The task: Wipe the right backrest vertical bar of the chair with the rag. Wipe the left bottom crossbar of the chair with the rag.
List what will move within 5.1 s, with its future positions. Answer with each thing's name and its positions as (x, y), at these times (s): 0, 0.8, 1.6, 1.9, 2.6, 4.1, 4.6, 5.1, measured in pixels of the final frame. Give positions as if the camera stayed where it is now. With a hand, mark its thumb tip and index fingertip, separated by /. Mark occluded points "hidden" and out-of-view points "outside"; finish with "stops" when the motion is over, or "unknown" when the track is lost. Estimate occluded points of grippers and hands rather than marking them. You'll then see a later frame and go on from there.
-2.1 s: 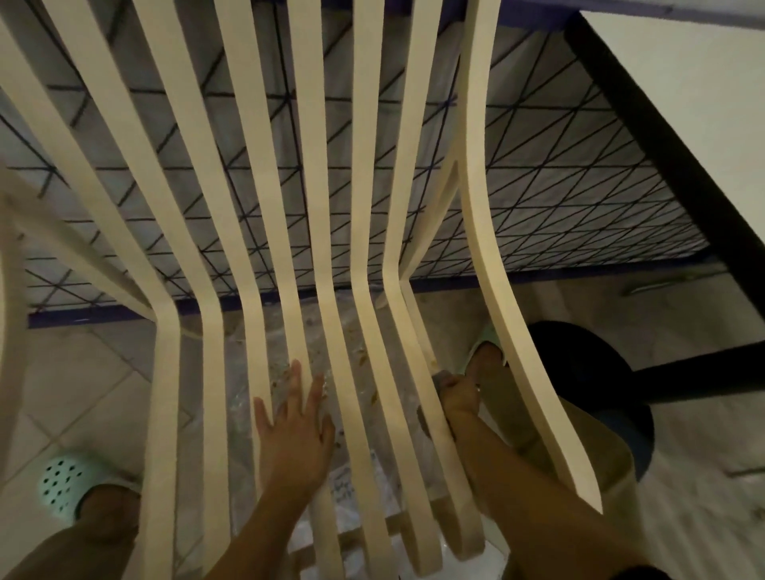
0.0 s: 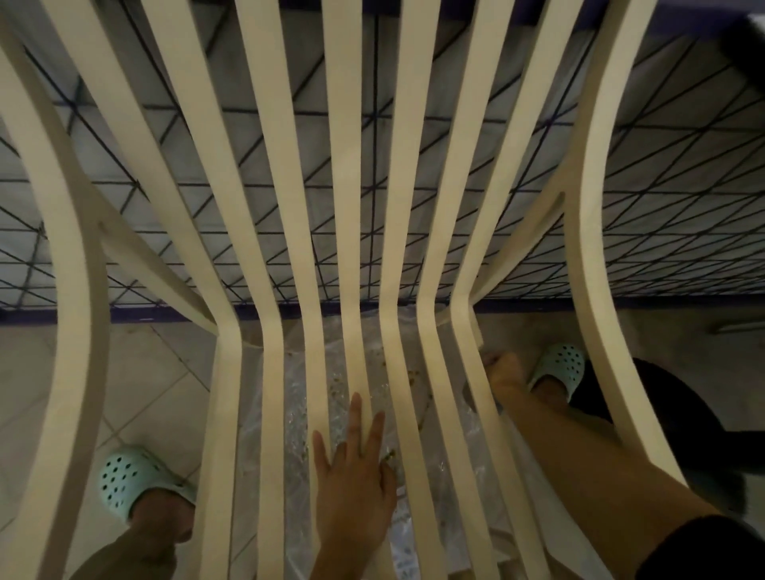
gray rag: hidden (497, 413) (293, 564) (303, 570) outside hidden (210, 385) (213, 344)
left hand: (386, 460)/(376, 416) (370, 494)/(370, 462) (266, 551)/(276, 556) outside/(298, 541) outside unknown

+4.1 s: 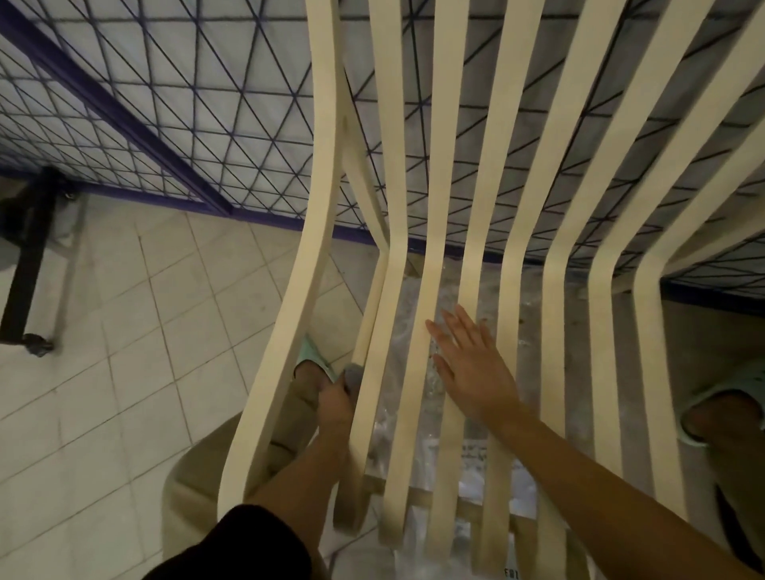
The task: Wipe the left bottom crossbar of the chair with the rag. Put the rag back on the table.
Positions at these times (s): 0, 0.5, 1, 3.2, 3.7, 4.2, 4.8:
gray rag: hidden (371, 290) (378, 257) hidden hidden (346, 378) (503, 447)
right hand: (439, 349)/(432, 317) (437, 349)/(431, 318) (437, 349)/(430, 317) (441, 356)/(430, 315) (437, 369)/(432, 339) (482, 416)/(473, 431) (526, 448)/(529, 448)

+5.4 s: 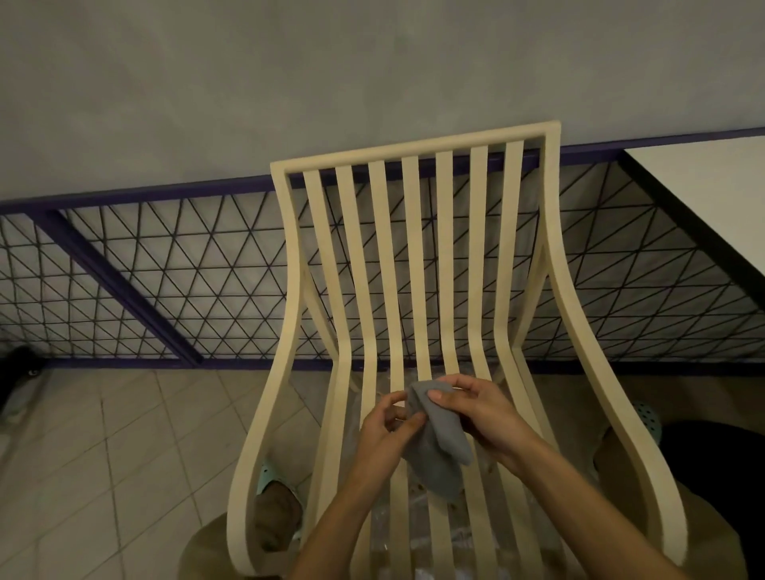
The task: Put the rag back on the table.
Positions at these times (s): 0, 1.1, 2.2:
gray rag: (436, 437) (451, 399) outside
left hand: (423, 412)/(419, 397) (396, 384)/(386, 389) outside
right hand: (430, 393)/(427, 388) (499, 368)/(484, 371) outside

